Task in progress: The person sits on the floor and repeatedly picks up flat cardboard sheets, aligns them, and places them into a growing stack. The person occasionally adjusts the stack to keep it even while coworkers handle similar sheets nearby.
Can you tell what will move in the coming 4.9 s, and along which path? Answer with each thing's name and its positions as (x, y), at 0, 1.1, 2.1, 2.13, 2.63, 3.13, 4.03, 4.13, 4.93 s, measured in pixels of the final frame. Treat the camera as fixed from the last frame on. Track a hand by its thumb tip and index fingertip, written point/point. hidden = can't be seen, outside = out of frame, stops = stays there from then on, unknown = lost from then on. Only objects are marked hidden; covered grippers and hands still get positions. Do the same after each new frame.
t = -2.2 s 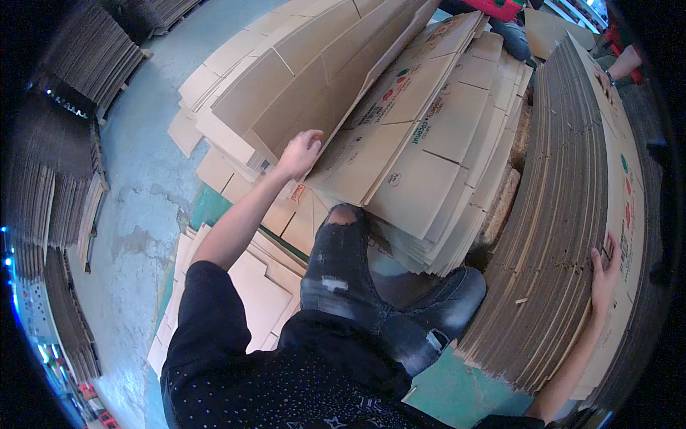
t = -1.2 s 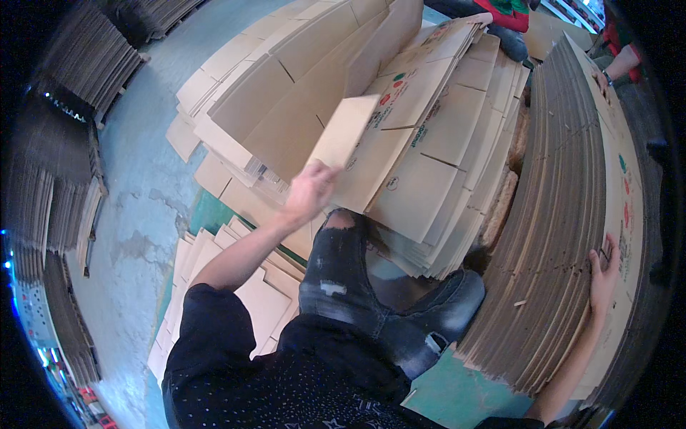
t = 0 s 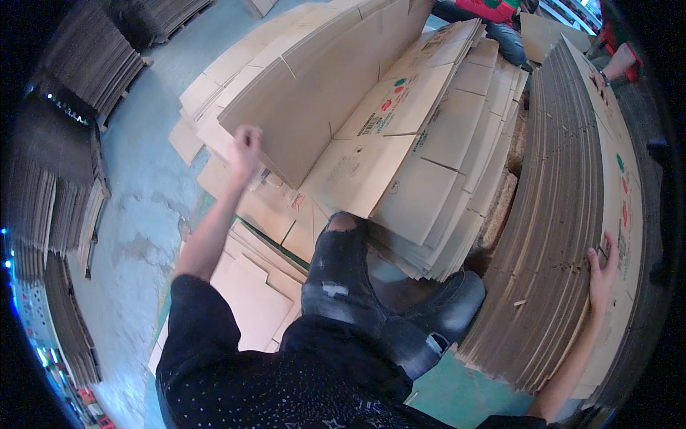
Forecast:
bunch of flat cardboard sheets: (316, 86) (316, 63) (323, 80) (321, 78) (342, 103) (323, 84) (336, 92) (337, 92) (342, 69)
left hand: (262, 134)/(261, 135) (231, 119)/(220, 107) (280, 108)/(255, 83) (258, 102)/(229, 81) (386, 186)/(385, 170) (241, 109)/(220, 95) (346, 179)/(344, 169) (342, 177)/(340, 168) (272, 141)/(262, 139)

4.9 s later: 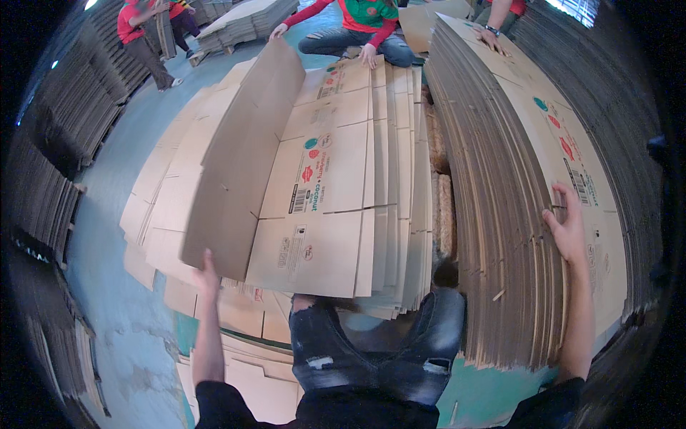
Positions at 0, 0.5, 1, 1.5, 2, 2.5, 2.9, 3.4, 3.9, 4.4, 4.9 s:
bunch of flat cardboard sheets: (244, 156) (281, 147) (292, 145) (262, 155) (276, 152) (287, 147) (290, 159) (289, 180) (291, 176) stops
bundle of printed cardboard sheets: (343, 182) (343, 182) (343, 182) (343, 182) (343, 182) (343, 182) (343, 182) (343, 182) (343, 182) (355, 178) (334, 172)
left hand: (210, 251)/(201, 250) (275, 282)/(256, 264) (291, 290)/(271, 267) (254, 279)/(228, 266) (262, 288)/(247, 274) (270, 291)/(260, 271) (277, 292)/(265, 274) (285, 282)/(276, 255) (288, 283)/(279, 255) (276, 283)/(271, 251) (263, 288)/(258, 264)
right hand: (550, 216)/(556, 186) (547, 214)/(555, 188) (546, 212)/(555, 186) (545, 210)/(554, 183) (545, 211)/(554, 184) (547, 215)/(555, 186) (547, 215)/(554, 185) (549, 218)/(555, 186) (407, 224)/(433, 211) (412, 264)/(425, 267) (354, 252)/(364, 244)

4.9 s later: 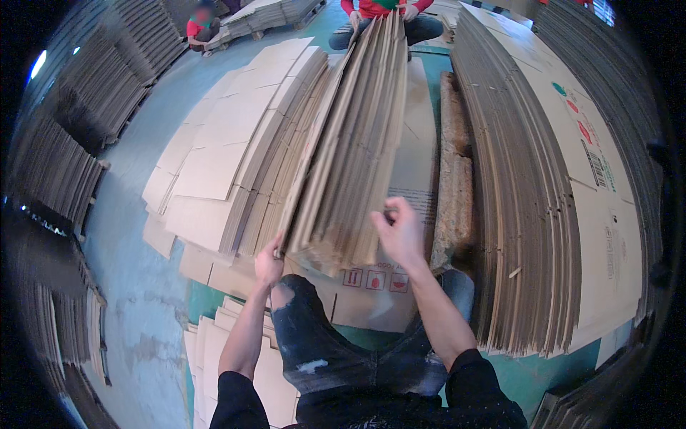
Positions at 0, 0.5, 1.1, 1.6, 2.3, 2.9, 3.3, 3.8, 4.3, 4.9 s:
bunch of flat cardboard sheets: (319, 139) (270, 128) (283, 130) (287, 145) (272, 149) (285, 142) (277, 144) (284, 141) (292, 140) (271, 134)
bundle of printed cardboard sheets: (359, 145) (313, 141) (310, 138) (315, 136) (327, 138) (331, 135) (330, 136) (334, 135) stops
left hand: (280, 255)/(277, 229) (232, 235)/(215, 219) (249, 225)/(225, 217) (276, 231)/(241, 229) (265, 232)/(230, 226) (280, 220)/(237, 233) (278, 237)/(250, 237) (289, 239)/(265, 232) (294, 244)/(273, 234) (274, 239)/(257, 236)
right hand: (374, 217)/(384, 211) (281, 235)/(307, 208) (269, 259)/(251, 210) (282, 252)/(265, 215) (284, 251)/(278, 214) (294, 255)/(288, 219) stops

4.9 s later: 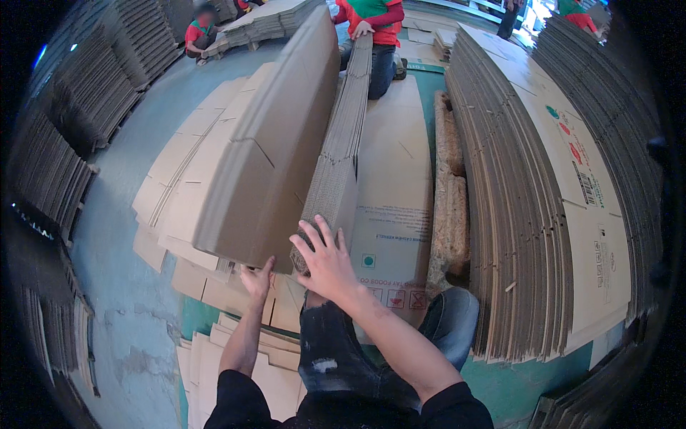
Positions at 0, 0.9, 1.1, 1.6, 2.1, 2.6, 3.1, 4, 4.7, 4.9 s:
bunch of flat cardboard sheets: (268, 150) (227, 141) (227, 141) (227, 141) (227, 141) (227, 141) hidden hidden hidden hidden
bundle of printed cardboard sheets: (340, 156) (332, 155) (328, 157) (331, 151) (316, 162) (304, 167) (271, 137) (230, 124) stops
left hand: (273, 258)/(255, 254) (301, 306)/(278, 278) (329, 282)/(292, 264) (329, 270)/(290, 264) (317, 264)/(280, 266) (326, 274)/(297, 270) (281, 260)/(255, 252) (372, 283)/(359, 258) (461, 338)/(463, 312) (511, 309)/(504, 279)
right hand: (302, 273)/(297, 239) (294, 272)/(290, 240) (285, 270)/(278, 236) (479, 208)/(484, 156) (551, 219)/(568, 189) (551, 216)/(568, 188) (550, 211)/(565, 185) (566, 206)/(575, 200) (590, 294)/(603, 283) (585, 308)/(602, 298)

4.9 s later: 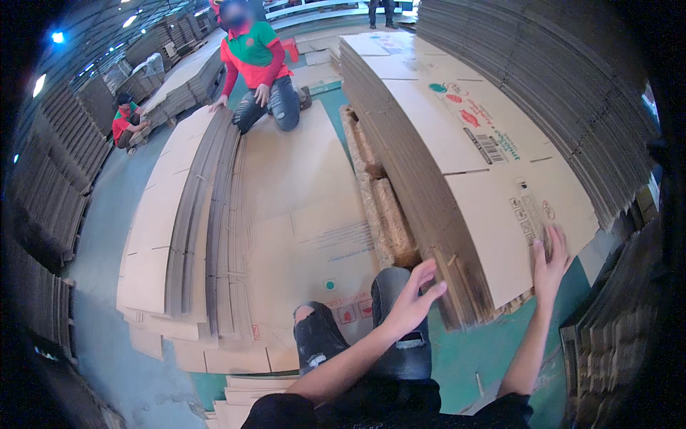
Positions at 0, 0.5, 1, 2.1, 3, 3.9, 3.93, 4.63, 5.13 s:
thick bundle of printed cardboard sheets: (466, 127) (469, 131) (482, 144) (496, 176) (466, 142) (450, 142) (451, 141) (409, 199) (415, 205)
left hand: (445, 284)/(434, 259) (485, 242)/(442, 238) (483, 245)/(444, 206) (481, 239)/(452, 200) (474, 260)/(462, 257) (437, 239)/(402, 235) (437, 239)/(401, 236) (328, 333)/(316, 307) (326, 340)/(329, 316)
right hand: (537, 246)/(554, 230) (558, 255)/(547, 247) (558, 255)/(553, 253) (543, 274)/(537, 271) (548, 284)/(533, 272) (527, 330)/(522, 323) (525, 331)/(520, 324) (541, 316)/(524, 311) (548, 323)/(525, 310)

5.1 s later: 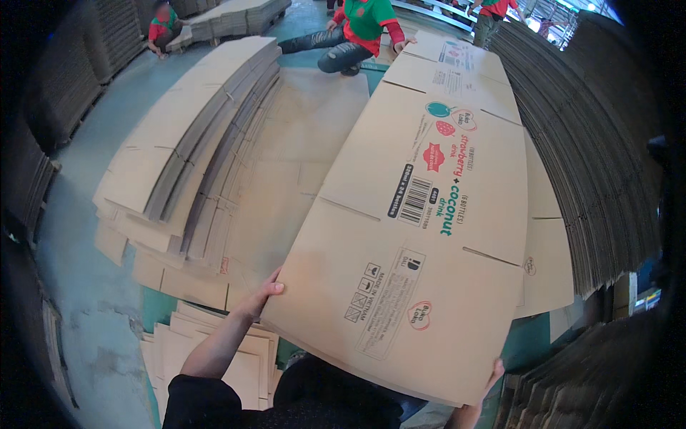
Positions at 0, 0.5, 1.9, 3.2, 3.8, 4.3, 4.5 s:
thick bundle of printed cardboard sheets: (418, 193) (420, 191) (365, 193) (354, 184) (301, 182) (274, 185) (260, 185)
left hand: (284, 286)/(295, 267) (258, 271)/(271, 269) (317, 281)/(297, 271) (308, 281)/(292, 271) (229, 312)/(235, 297) (269, 334)/(218, 314) (243, 327)/(199, 312)
right hand: (498, 360)/(480, 339) (460, 363)/(457, 339) (400, 281)/(434, 258) (396, 289)/(424, 268) (286, 308)/(316, 269) (253, 304)/(280, 262) (259, 306)/(276, 264)

